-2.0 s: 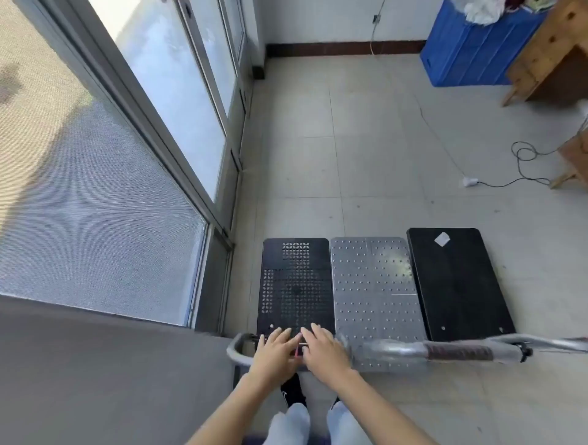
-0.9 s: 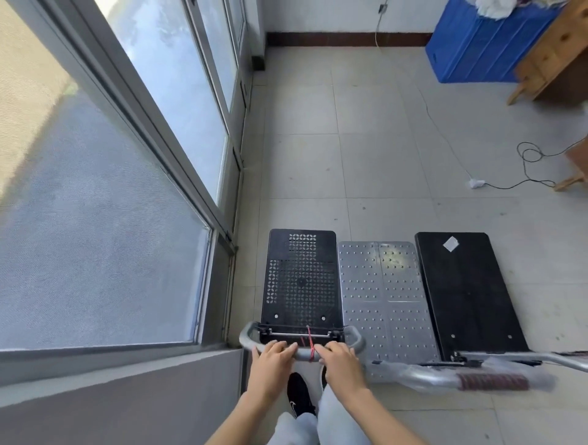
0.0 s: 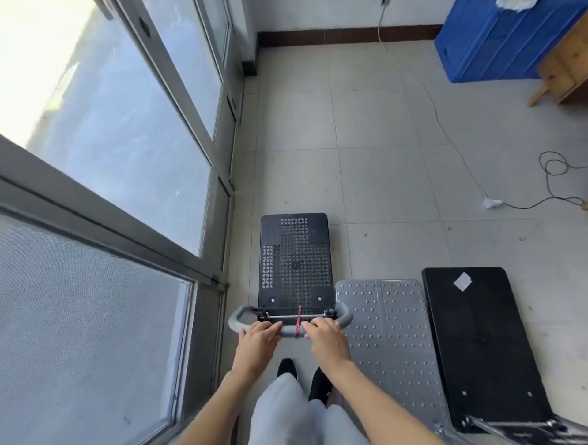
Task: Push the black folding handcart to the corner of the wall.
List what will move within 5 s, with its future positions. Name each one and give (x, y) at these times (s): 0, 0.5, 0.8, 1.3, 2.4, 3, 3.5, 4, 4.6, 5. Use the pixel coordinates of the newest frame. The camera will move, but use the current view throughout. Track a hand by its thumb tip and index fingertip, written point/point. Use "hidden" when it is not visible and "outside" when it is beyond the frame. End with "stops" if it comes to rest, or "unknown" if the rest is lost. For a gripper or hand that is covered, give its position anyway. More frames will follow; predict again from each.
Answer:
black handcart with perforated deck: (296, 264) (285, 217) (285, 199) (292, 170) (283, 112) (281, 83) (276, 62) (279, 44) (276, 28) (275, 20)
left hand: (278, 339)/(280, 324) (274, 281)/(277, 271) (277, 246)/(278, 239) (282, 202)/(284, 197) (266, 115)/(271, 117) (268, 73)/(271, 74) (259, 39)/(264, 41) (266, 13)/(270, 16) outside outside
right hand: (313, 339)/(307, 334) (304, 277)/(299, 270) (306, 251)/(299, 243) (307, 207)/(304, 200) (291, 108)/(287, 108) (290, 66)/(285, 66) (280, 36)/(277, 37) (288, 11)/(283, 11) outside outside

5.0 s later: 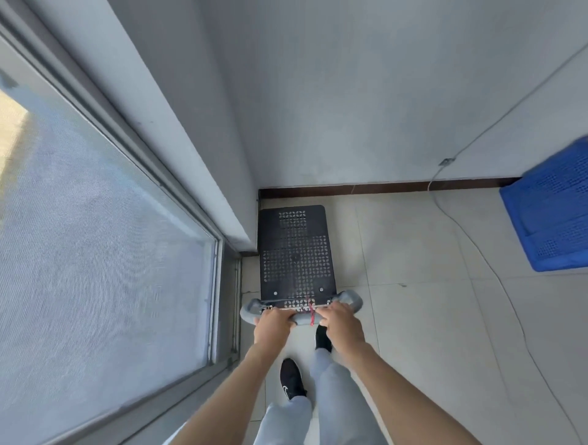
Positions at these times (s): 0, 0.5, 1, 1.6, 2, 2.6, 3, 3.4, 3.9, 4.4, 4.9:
black handcart with perforated deck: (296, 258) (299, 218) (286, 209) (285, 231) stops
left hand: (284, 322)/(293, 319) (285, 274)/(293, 271) (274, 262)/(281, 263) (303, 228)/(301, 229) (411, 260)/(411, 244) outside unknown
right hand: (328, 319)/(318, 311) (327, 272)/(315, 262) (314, 261)/(304, 254) (329, 233)/(327, 229) (435, 284)/(447, 272) outside unknown

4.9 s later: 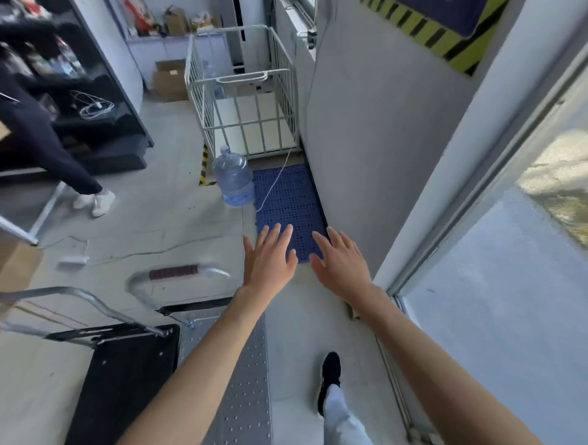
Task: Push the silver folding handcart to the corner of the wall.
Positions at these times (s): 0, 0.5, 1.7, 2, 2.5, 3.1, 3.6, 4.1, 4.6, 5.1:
silver handcart with studded deck: (234, 385) (234, 385) (234, 385) (234, 385) (234, 385) (153, 298) (156, 310) (149, 319) (148, 348) (149, 396)
left hand: (291, 249)/(287, 224) (241, 168)/(234, 156) (4, 169)/outside (19, 219)/outside (137, 253)/(130, 272) (169, 261)/(168, 278) (175, 273)/(175, 282) (173, 282)/(173, 288) (169, 309)/(167, 318) (168, 344)/(158, 365)
right hand: (313, 254)/(318, 231) (259, 165)/(259, 151) (15, 159)/outside (20, 209)/outside (130, 252)/(118, 270) (152, 264)/(151, 280) (150, 277)/(157, 287) (147, 285)/(155, 294) (136, 315)/(147, 322) (126, 355)/(134, 364)

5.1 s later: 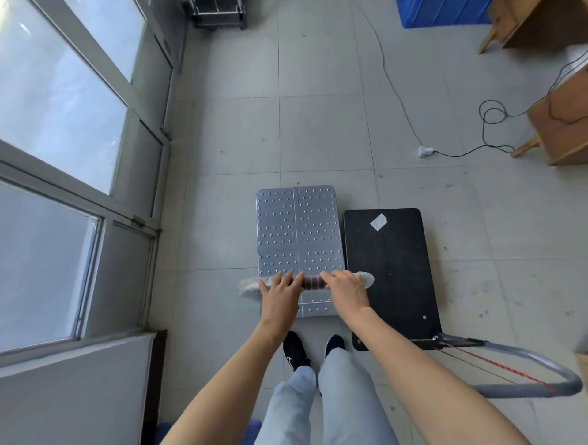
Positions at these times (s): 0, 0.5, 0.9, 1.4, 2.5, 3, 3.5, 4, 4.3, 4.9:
silver handcart with studded deck: (299, 247) (303, 205) (298, 174) (290, 136) (275, 66) (272, 39) (269, 12) outside outside outside
left hand: (291, 295)/(299, 275) (289, 229)/(296, 222) (293, 186)/(298, 184) (288, 138)/(295, 133) (263, 36)/(269, 35) outside outside outside outside outside
right hand: (334, 288)/(324, 278) (325, 229)/(318, 222) (332, 182)/(319, 179) (322, 131)/(313, 128) (292, 31)/(287, 32) outside outside outside outside outside

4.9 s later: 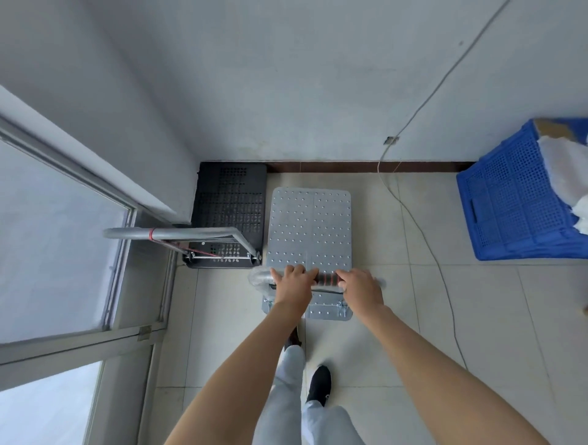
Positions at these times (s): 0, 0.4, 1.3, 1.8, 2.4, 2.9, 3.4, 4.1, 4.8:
silver handcart with studded deck: (310, 250) (306, 206) (317, 187) (306, 217) stops
left hand: (300, 287)/(313, 274) (289, 241)/(304, 226) (307, 219)/(310, 215) (364, 226)/(368, 213) outside outside outside unknown
right hand: (345, 282)/(339, 274) (332, 240)/(327, 233) (332, 220)/(332, 209) (385, 239)/(397, 227) outside outside outside unknown

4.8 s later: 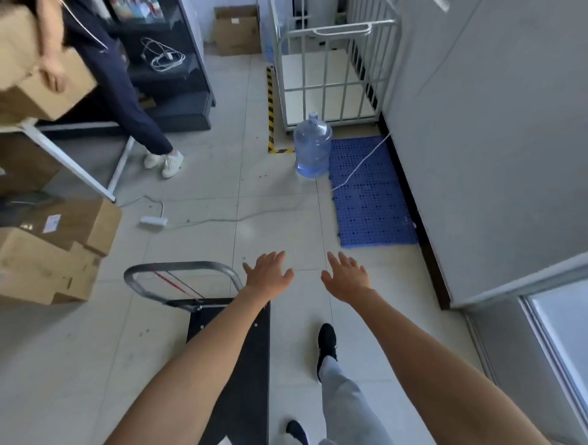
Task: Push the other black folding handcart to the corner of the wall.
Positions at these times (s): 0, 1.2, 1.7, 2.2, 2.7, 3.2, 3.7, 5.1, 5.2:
black handcart with white sticker: (237, 381) (237, 381) (237, 381) (167, 288) (177, 335) (131, 414) outside outside outside
left hand: (291, 267)/(283, 250) (145, 162)/(132, 168) (117, 220)/(100, 239) (181, 260)/(181, 275) (189, 271)/(190, 284) (163, 346)/(167, 358) outside outside outside
right hand: (325, 272)/(331, 253) (163, 138)/(157, 132) (116, 193)/(101, 200) (146, 252)/(135, 269) (168, 277)/(167, 289) (138, 349)/(138, 365) outside outside outside

